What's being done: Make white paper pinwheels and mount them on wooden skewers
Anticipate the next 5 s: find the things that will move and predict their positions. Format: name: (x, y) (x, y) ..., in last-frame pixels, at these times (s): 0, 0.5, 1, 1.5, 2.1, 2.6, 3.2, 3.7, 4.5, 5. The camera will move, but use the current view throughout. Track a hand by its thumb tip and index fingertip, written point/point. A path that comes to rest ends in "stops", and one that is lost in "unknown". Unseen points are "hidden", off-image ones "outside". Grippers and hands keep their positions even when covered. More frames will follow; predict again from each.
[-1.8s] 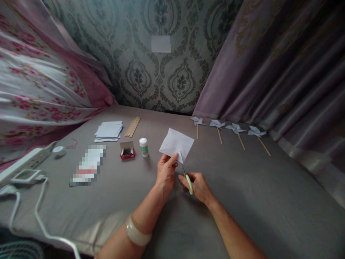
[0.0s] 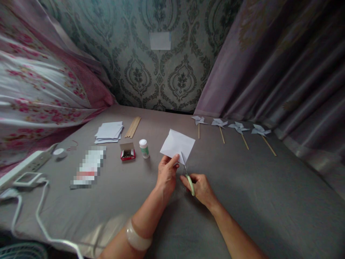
white paper square: (178, 146) (178, 146) (177, 146) (176, 148) (191, 162) (195, 156) (189, 151) (176, 143) (179, 145) (179, 145)
green-handled scissors: (188, 177) (188, 176) (187, 176) (203, 167) (211, 162) (216, 163) (213, 163) (191, 178) stops
left hand: (181, 156)/(176, 154) (181, 155)/(175, 154) (180, 155)/(176, 154) (175, 154)/(171, 153) (186, 162)/(186, 161) (192, 163)/(189, 160) (191, 162)/(187, 159) (180, 155)/(175, 153) stops
right hand: (179, 179)/(189, 188) (179, 179)/(189, 188) (179, 179)/(190, 188) (193, 171)/(197, 178) (200, 166)/(206, 171) (203, 161)/(207, 169) (203, 161)/(202, 169) (181, 182)/(190, 187) stops

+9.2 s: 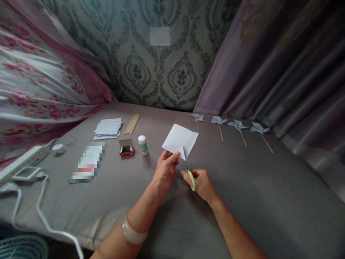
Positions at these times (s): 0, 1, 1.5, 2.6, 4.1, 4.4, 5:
white paper square: (181, 141) (180, 141) (180, 141) (176, 141) (189, 162) stops
green-handled scissors: (189, 171) (188, 171) (189, 171) (206, 173) (258, 187) stops
green and white glue stick: (143, 145) (143, 145) (143, 145) (143, 145) (143, 145) (143, 145) (184, 160)
left hand: (181, 153)/(177, 148) (181, 153)/(177, 147) (181, 153)/(177, 148) (175, 152)/(172, 151) (144, 154)/(139, 149) (148, 149)/(143, 146) (192, 167)/(188, 162)
right hand: (180, 172)/(188, 183) (180, 173)/(188, 183) (180, 173)/(188, 184) (198, 178)/(210, 187) (194, 171)/(187, 165) (192, 171)/(188, 164) (187, 172)/(188, 163)

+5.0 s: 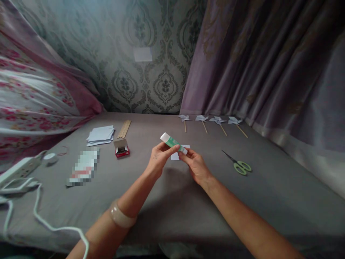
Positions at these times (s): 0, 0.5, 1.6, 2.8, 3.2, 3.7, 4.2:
green and white glue stick: (174, 143) (200, 133) (183, 142) stops
left hand: (180, 147)/(178, 147) (174, 151)/(176, 150) (176, 157)/(180, 158) (176, 158)/(182, 158) stops
right hand: (177, 153)/(178, 149) (206, 135)/(206, 135) (181, 143)/(182, 139) (182, 147)/(182, 144) stops

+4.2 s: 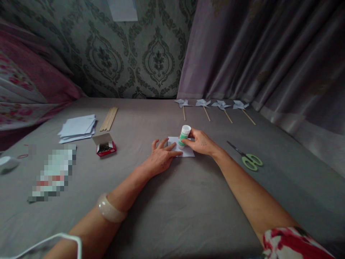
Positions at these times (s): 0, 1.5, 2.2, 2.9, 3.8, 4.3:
green and white glue stick: (184, 136) (182, 136) (184, 136) (182, 136) (202, 117) (192, 115)
left hand: (173, 155)/(182, 154) (173, 155)/(182, 153) (173, 155)/(182, 154) (172, 155)/(182, 154) (175, 151)/(179, 150) (169, 138)/(166, 132)
right hand: (181, 140)/(180, 137) (180, 141)/(180, 137) (180, 141)/(180, 137) (181, 141)/(179, 136) (198, 123)/(198, 115) (194, 114)/(192, 112)

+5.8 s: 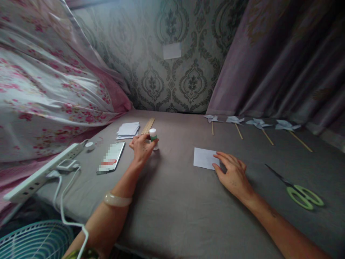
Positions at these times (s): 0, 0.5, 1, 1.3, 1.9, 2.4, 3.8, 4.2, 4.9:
left hand: (156, 139)/(154, 138) (157, 140)/(153, 137) (157, 138)/(148, 137) (188, 160)/(186, 156) (201, 175)/(202, 173) (204, 170)/(203, 173) (201, 164)/(202, 166) stops
right hand: (215, 163)/(212, 156) (214, 166)/(211, 165) (213, 167)/(212, 169) (214, 167)/(211, 169) (216, 168)/(212, 170) (209, 174)/(208, 172) (208, 163)/(209, 167) stops

